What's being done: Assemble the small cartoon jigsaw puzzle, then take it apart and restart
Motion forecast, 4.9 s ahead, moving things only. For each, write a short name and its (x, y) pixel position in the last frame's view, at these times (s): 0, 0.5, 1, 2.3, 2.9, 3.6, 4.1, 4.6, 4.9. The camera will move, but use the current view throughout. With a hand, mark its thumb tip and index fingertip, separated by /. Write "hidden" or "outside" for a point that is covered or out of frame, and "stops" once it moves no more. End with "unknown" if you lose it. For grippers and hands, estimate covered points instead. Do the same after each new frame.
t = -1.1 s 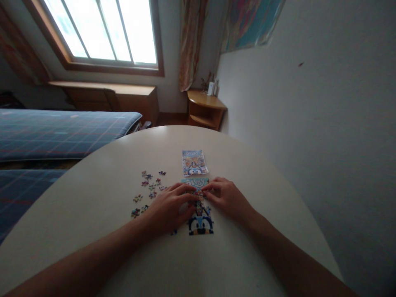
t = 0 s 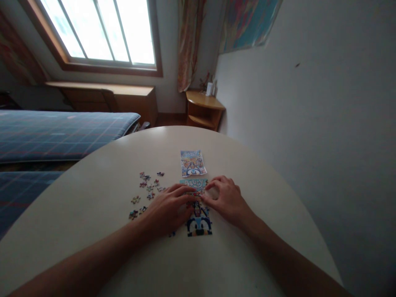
small multicolored jigsaw piece: (200, 195) hidden hidden hidden hidden (200, 203) stops
right hand: (202, 196)/(206, 190) (202, 196)/(204, 193) (202, 196)/(203, 193) (205, 185)/(206, 190) (200, 211)/(204, 209) (202, 208)/(204, 205) (207, 204)/(205, 202) (203, 203)/(200, 203) (204, 205)/(201, 205)

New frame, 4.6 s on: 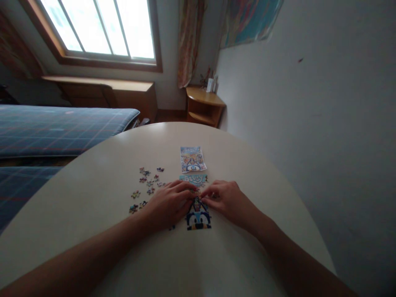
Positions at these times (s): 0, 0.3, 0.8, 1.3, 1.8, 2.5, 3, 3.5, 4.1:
small multicolored jigsaw piece: (201, 199) (201, 198) (201, 198) (201, 198) (214, 197) (214, 198) (210, 192) (212, 194) (214, 194)
left hand: (190, 201)/(198, 199) (190, 200)/(198, 199) (193, 204)/(197, 200) (196, 211)/(198, 200) (197, 209)/(197, 200) (194, 206)/(197, 200) (193, 205)/(197, 200) (179, 179)/(183, 179) (144, 167)/(144, 165)
right hand: (203, 198)/(200, 198) (203, 199)/(201, 200) (203, 200)/(198, 198) (204, 199)/(201, 199) (216, 193)/(216, 190) (218, 200)/(217, 199) (213, 193)/(209, 190) (213, 195)/(214, 195) (215, 178)/(214, 178)

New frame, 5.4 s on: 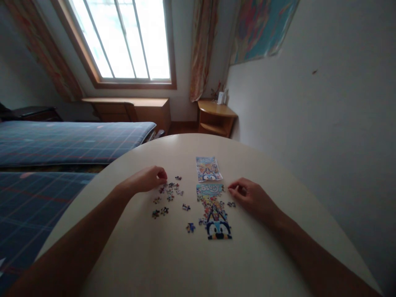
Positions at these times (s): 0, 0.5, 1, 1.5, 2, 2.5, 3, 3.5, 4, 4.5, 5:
dark blue jigsaw piece: (166, 181) (173, 185) (189, 185) (210, 201) (214, 200) (214, 203) (234, 194) (231, 197) stops
left hand: (165, 181)/(164, 182) (171, 186)/(170, 185) (187, 184)/(185, 186) (208, 201)/(204, 200) (210, 200)/(208, 200) (212, 199)/(207, 196) (219, 232)/(226, 208) (221, 248)/(234, 214) (223, 254)/(233, 216) stops
right hand: (230, 190)/(229, 191) (230, 190)/(229, 191) (225, 194)/(223, 194) (210, 210)/(209, 198) (212, 206)/(215, 200) (211, 212)/(209, 202) (230, 199)/(231, 193) (231, 197)/(228, 196) (230, 198)/(229, 198) (229, 198)/(229, 199) (229, 201)/(226, 196)

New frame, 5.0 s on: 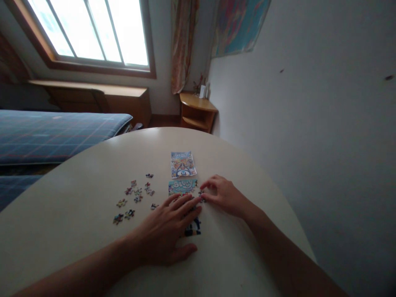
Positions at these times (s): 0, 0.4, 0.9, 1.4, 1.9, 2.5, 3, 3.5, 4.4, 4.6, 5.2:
left hand: (192, 248)/(204, 210) (192, 251)/(205, 209) (193, 251)/(207, 208) (193, 250)/(206, 208) (192, 248)/(206, 207) (195, 247)/(203, 207) (197, 249)/(203, 206) (197, 247)/(204, 205) (197, 238)/(204, 203) (160, 199)/(162, 200) (121, 203)/(121, 196)
right hand: (203, 195)/(200, 190) (203, 193)/(202, 191) (203, 193)/(202, 193) (206, 195)/(206, 192) (205, 198)/(202, 191) (205, 197)/(204, 198) (201, 195)/(201, 199) (199, 197)/(201, 191) (202, 200)/(196, 196) (203, 199)/(198, 193) (205, 191)/(203, 189)

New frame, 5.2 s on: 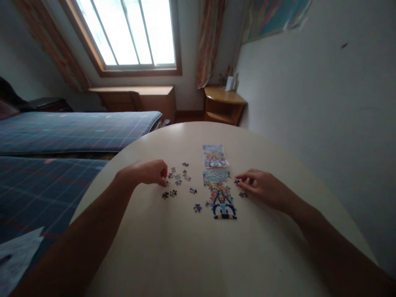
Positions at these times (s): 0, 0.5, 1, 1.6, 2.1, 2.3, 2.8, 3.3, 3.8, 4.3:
yellowish jigsaw piece: (166, 182) (167, 183) (206, 182) (219, 187) (220, 185) (220, 185) (221, 185) (221, 186) (219, 185) (226, 182)
left hand: (165, 185)/(163, 180) (163, 187)/(164, 184) (206, 180)/(205, 180) (217, 190)/(216, 185) (215, 186)/(216, 184) (214, 186)/(216, 184) (215, 187)/(217, 186) (216, 188)/(218, 186) (213, 186)/(216, 183) (215, 194)/(219, 194)
right hand: (238, 183)/(235, 181) (238, 183)/(235, 182) (228, 184)/(225, 179) (224, 190)/(220, 185) (224, 187)/(222, 182) (224, 189)/(222, 180) (223, 190)/(219, 179) (223, 192)/(221, 184) (225, 190)/(222, 183) (230, 186)/(225, 180)

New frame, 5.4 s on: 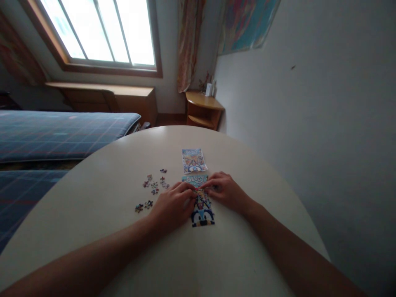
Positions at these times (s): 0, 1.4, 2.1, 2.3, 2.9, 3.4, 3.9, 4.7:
left hand: (194, 198)/(197, 198) (199, 209)/(206, 195) (151, 172)/(150, 173) (149, 174)/(144, 174) (152, 178)/(149, 176) (149, 176)/(147, 177) (153, 178)/(151, 178) (147, 187)/(145, 183)
right hand: (206, 190)/(201, 188) (215, 189)/(214, 187) stops

